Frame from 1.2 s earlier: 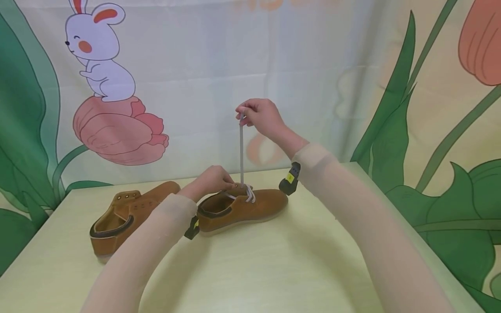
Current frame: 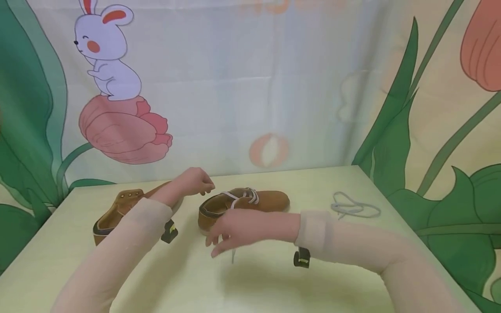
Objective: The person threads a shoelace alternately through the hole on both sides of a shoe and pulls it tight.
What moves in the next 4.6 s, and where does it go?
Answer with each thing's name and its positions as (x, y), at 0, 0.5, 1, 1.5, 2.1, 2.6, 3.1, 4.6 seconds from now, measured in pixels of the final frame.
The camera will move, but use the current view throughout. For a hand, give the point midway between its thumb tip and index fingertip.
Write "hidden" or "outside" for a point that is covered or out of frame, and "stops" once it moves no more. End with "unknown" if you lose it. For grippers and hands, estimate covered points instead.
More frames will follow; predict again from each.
white shoelace: (236, 201) (235, 205) (235, 201) (244, 195) (247, 196) (233, 205) (233, 206) (236, 199)
left hand: (212, 185) (211, 195) (210, 196) (214, 192) (230, 187) (230, 184) (228, 185) (221, 187)
right hand: (210, 228) (224, 187) (217, 179) (227, 158) (243, 174) (242, 188) (235, 183) (235, 169)

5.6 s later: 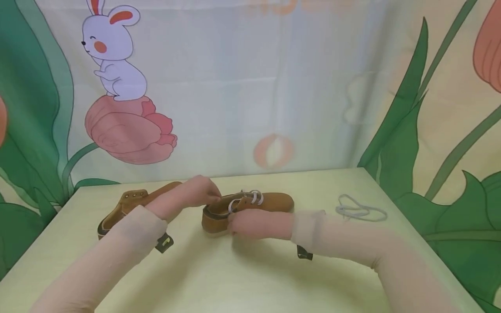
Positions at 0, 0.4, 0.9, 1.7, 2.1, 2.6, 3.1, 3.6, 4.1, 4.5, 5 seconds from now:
white shoelace: (236, 203) (255, 197) (257, 199) (247, 199) (252, 198) (254, 187) (256, 202) (254, 216) (255, 208) stops
left hand: (218, 196) (230, 200) (237, 198) (235, 200) (233, 200) (233, 200) (233, 200) (232, 201) (212, 204) stops
right hand: (234, 225) (250, 185) (244, 190) (241, 198) (237, 189) (248, 164) (250, 200) (249, 260) (259, 267) (278, 240) (281, 243)

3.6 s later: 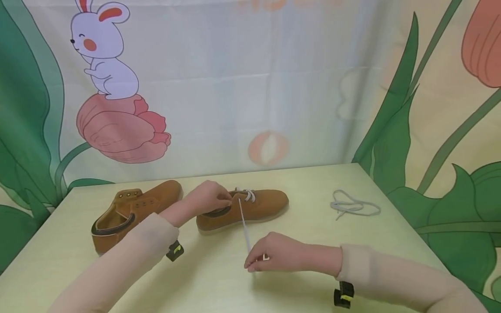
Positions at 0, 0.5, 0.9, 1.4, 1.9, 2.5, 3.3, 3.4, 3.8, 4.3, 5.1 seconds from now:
brown leather shoe: (243, 210) (242, 210) (242, 211) (242, 210) (242, 210) (254, 199) (276, 183) (280, 181) (287, 177) stops
white shoelace: (243, 214) (290, 176) stops
left hand: (227, 199) (207, 203) (207, 204) (206, 205) (208, 204) (223, 196) (248, 179) (252, 177) (258, 173) (258, 172) (170, 203)
right hand: (243, 257) (254, 265) (273, 238) (276, 241) (275, 243) (279, 242) (274, 246) stops

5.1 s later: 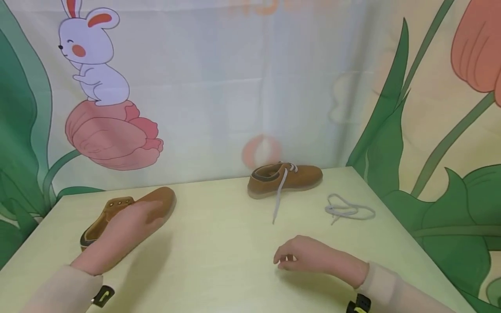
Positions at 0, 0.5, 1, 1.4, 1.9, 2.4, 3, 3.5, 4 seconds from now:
brown leather shoe: (121, 213) (132, 222) (133, 222) (142, 224) (166, 230) (193, 230) (223, 230) (242, 231) (239, 231)
white shoelace: (349, 210) (349, 210) (349, 210) (349, 210) (349, 210) (349, 210) (349, 210) (336, 205) (337, 202)
left hand: (163, 210) (133, 226) (130, 228) (137, 227) (158, 236) (179, 239) (203, 236) (218, 234) (213, 225)
right hand: (269, 254) (274, 253) (273, 252) (274, 252) (276, 250) (282, 248) (302, 229) (324, 211) (320, 210)

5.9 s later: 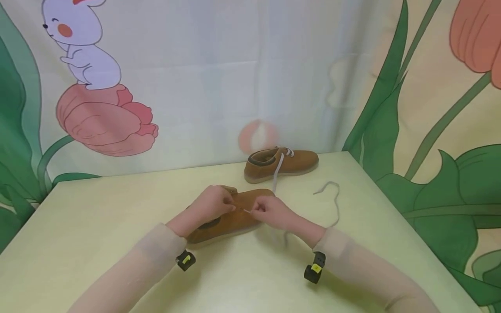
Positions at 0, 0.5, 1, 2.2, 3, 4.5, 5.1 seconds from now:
white shoelace: (335, 213) (336, 211) (281, 245) (247, 217) (249, 204) (253, 216) (248, 203)
left hand: (230, 204) (230, 203) (230, 205) (226, 206) (217, 179) (220, 190) (216, 192)
right hand: (248, 208) (241, 206) (237, 205) (256, 125) (257, 139) (228, 190) (231, 169)

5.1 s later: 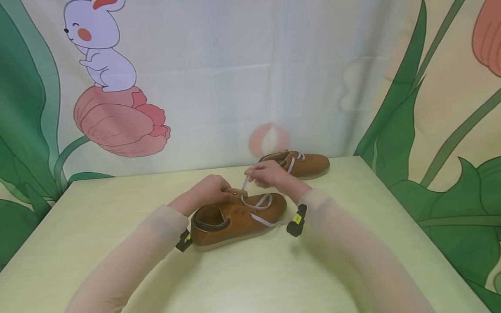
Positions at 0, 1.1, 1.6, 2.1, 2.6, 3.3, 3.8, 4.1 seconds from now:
left hand: (226, 194) (226, 190) (220, 187) (228, 200) (236, 204) (235, 206) stops
right hand: (241, 171) (265, 115) (258, 129) (260, 155) (254, 198) (248, 214) (244, 208) (238, 206)

